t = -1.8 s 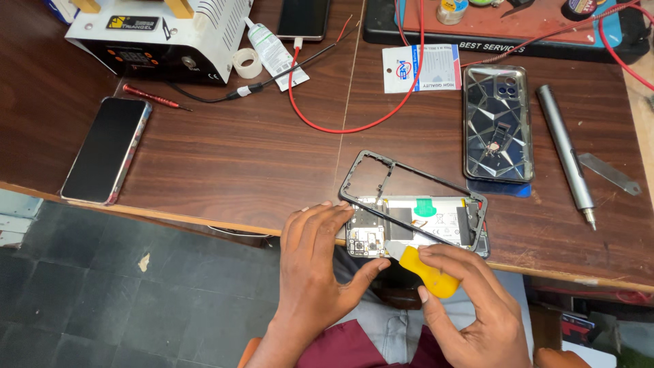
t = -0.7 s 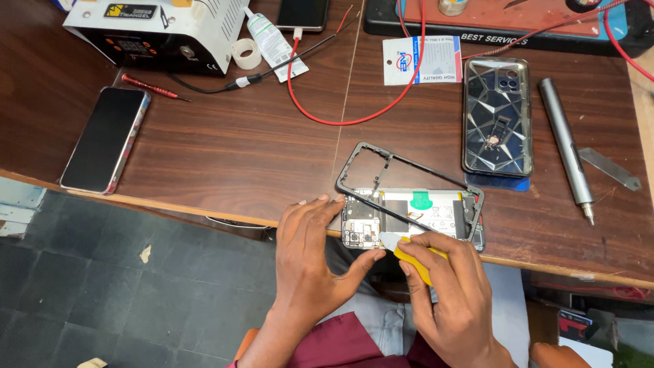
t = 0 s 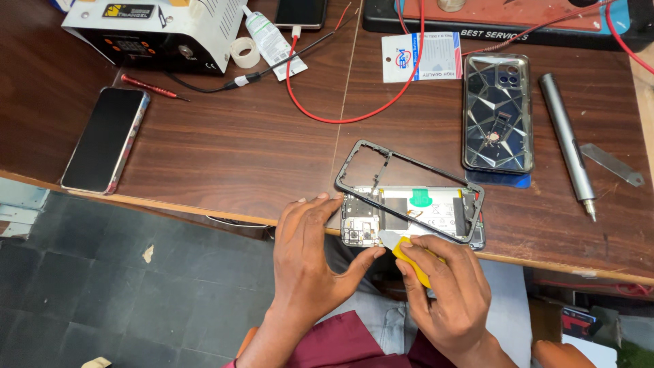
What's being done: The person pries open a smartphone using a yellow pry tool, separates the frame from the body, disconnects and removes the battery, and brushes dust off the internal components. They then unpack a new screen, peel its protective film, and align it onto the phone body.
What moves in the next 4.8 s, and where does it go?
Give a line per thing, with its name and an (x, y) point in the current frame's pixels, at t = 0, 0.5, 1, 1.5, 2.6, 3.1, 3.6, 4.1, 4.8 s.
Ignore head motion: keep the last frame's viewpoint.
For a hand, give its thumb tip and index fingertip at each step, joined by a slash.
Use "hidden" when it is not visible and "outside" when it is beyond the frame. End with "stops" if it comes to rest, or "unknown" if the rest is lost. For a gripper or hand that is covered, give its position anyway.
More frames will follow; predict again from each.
yellow-handled pry tool: (412, 260) (409, 259) (411, 266) (445, 274) (432, 280) (418, 277) (423, 276) (422, 284) (420, 286)
left hand: (379, 247)/(336, 201) (379, 247)/(337, 202) (378, 248)/(338, 203) (387, 246)/(343, 203) (381, 257)/(347, 181) stops
right hand: (400, 260)/(410, 243) (396, 258)/(411, 245) (400, 259)/(415, 251) (430, 274)/(452, 258) (422, 284)/(424, 264) (409, 277)/(413, 257) (413, 274)/(415, 256) (413, 281)/(415, 264) (409, 283)/(414, 266)

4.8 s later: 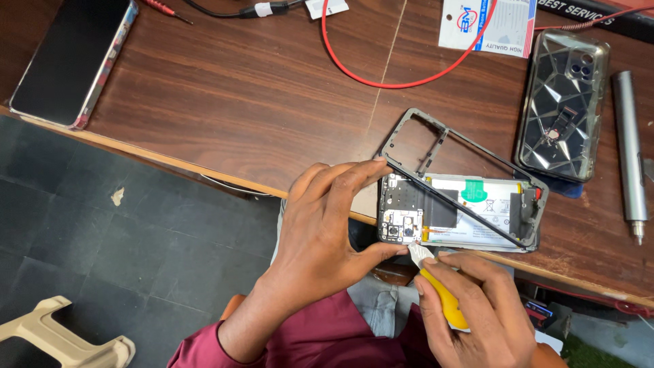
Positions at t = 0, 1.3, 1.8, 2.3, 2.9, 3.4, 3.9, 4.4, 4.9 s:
yellow-handled pry tool: (439, 286) outside hidden hidden hidden hidden outside stops
opened smartphone body with battery: (458, 212) (444, 208) (458, 207) (458, 203) (456, 201) (451, 198) (451, 197) (453, 196) (468, 215)
silver electric screwdriver: (629, 152) (629, 152) outside (559, 240) (550, 236) (549, 214) (543, 197) (548, 197) (648, 222)
left hand: (403, 250)/(377, 161) (397, 243)/(366, 160) (407, 246)/(375, 159) (409, 249)/(379, 157) (409, 249)/(379, 157) (412, 248)/(380, 155) (411, 248)/(381, 157) (409, 254)/(382, 157) (446, 224)/(444, 194)
right hand: (420, 278)/(431, 262) outside outside (495, 221)/(526, 199) (463, 229)/(504, 201) (447, 219)/(490, 192) (447, 210)/(489, 181) (449, 211)/(487, 182) (570, 208)/(630, 184)

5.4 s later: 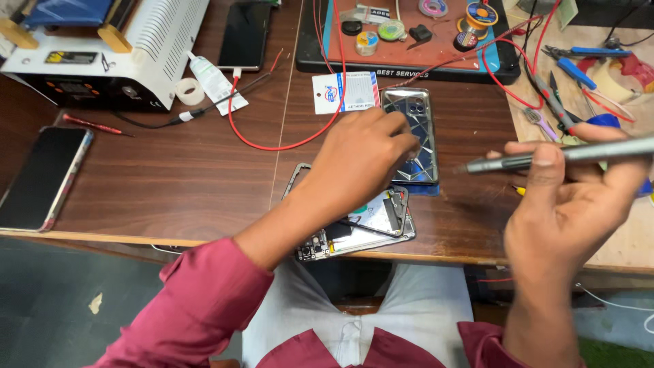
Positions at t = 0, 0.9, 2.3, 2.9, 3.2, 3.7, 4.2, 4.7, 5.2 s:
yellow-handled pry tool: (522, 190) (543, 191) (355, 285) (354, 274) (354, 271) (374, 286) (353, 280) (349, 280) (404, 265)
silver electric screwdriver: (567, 155) (465, 178) stops
metal motherboard cover with black flap: (318, 242) (318, 242) (318, 242) (318, 242) (320, 234) (313, 230) (312, 231) (313, 228) (295, 227)
left hand: (405, 156)/(412, 148) (317, 264)/(290, 228) (326, 263)/(291, 211) (324, 265)/(298, 215) (323, 267)/(296, 211) (322, 266)/(297, 203) (323, 266)/(296, 203) (321, 263)/(296, 202) (307, 266)/(291, 196)
right hand: (544, 146)/(575, 137) (526, 186)/(531, 175) (344, 281)/(347, 263) (341, 273)/(344, 264) (336, 271)/(338, 265) (361, 278)/(367, 266) (345, 277)/(348, 258) (340, 274)/(351, 264) (399, 271)/(420, 244)

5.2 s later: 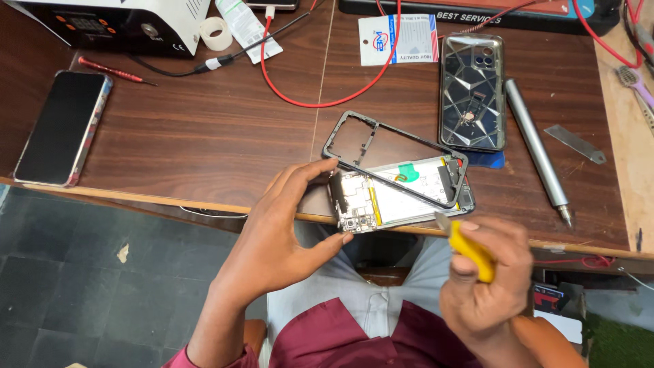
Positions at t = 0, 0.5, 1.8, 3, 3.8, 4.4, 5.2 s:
yellow-handled pry tool: (466, 247) (446, 216) (443, 224) (653, 145) (634, 158) stops
opened smartphone body with battery: (403, 195) (398, 196) (398, 196) (398, 196) (397, 196) (404, 184) (426, 194)
black hollow phone frame: (395, 160) (400, 159) (410, 152) (477, 85) stops
metal motherboard cover with black flap: (340, 197) (314, 194) (288, 140) (310, 126) (315, 117) stops
left hand: (347, 239)/(332, 161) (328, 229)/(326, 163) (302, 175)/(289, 105) (312, 157)/(302, 102) (342, 223)/(348, 149) (358, 164)/(433, 153) (381, 161)/(457, 183)
right hand: (453, 252)/(478, 223) (434, 218)/(437, 193) (431, 223)/(437, 205) (632, 144)/(651, 125) (416, 234)/(435, 153) (448, 198)/(477, 163) (469, 176)/(477, 154)

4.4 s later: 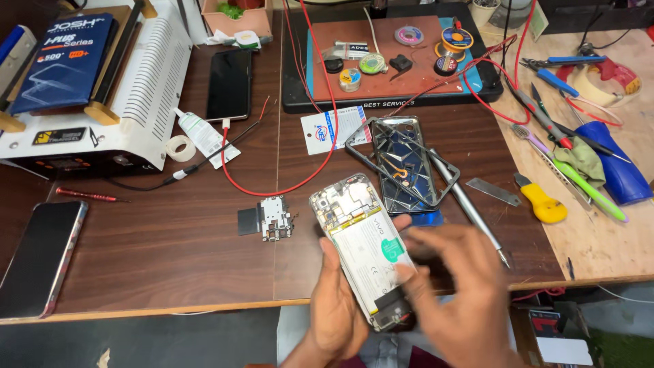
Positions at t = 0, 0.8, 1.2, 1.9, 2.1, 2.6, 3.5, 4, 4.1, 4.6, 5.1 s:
opened smartphone body with battery: (365, 250) (385, 256) (391, 260) (388, 256) (387, 254) (368, 238) stops
left hand: (318, 243)/(384, 219) (337, 237)/(411, 241) (346, 247)/(411, 253) (332, 235)/(407, 239) (329, 226)/(412, 233) (311, 217)/(387, 202) stops
right hand: (398, 263)/(416, 228) (412, 238)/(413, 221) (416, 242)/(421, 228) (413, 255)/(414, 231) (418, 238)/(421, 230) (390, 308)/(396, 286) (393, 305)/(396, 280) (405, 312)/(399, 300) (411, 309)/(409, 297) (378, 317)/(376, 300) (416, 311)/(413, 300)

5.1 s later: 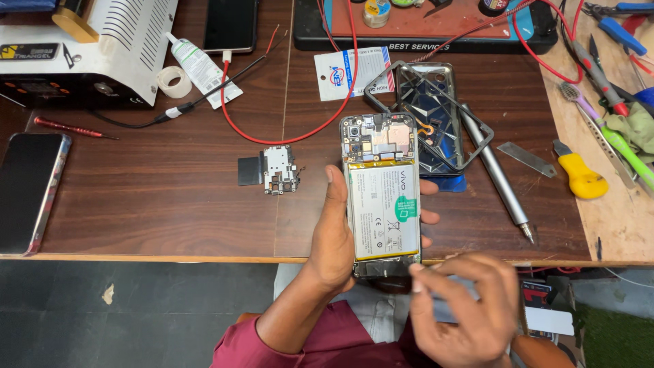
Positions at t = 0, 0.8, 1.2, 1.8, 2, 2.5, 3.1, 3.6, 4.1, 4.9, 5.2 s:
opened smartphone body with battery: (381, 196) (387, 204) (384, 204) (373, 203) (379, 202) (381, 211) (376, 204) (374, 206) (362, 201) (354, 202) (362, 200)
left hand: (322, 166)/(411, 160) (339, 197)/(394, 189) (334, 200)/(388, 186) (334, 200)/(390, 182) (342, 198)/(398, 183) (353, 219)/(399, 189) (343, 213)/(388, 188) (351, 225)/(388, 195) (318, 203)/(375, 173) (313, 210)/(371, 178) (310, 188)/(386, 169)
right hand: (422, 278)/(421, 267) (404, 224)/(433, 178) (417, 209)/(431, 171) (404, 214)/(424, 215) (415, 207)/(432, 206) (408, 211)/(423, 211) (413, 201)/(416, 198) (405, 204)/(416, 199) (438, 210)/(438, 196) (405, 216)/(414, 213) (411, 216)/(408, 209)

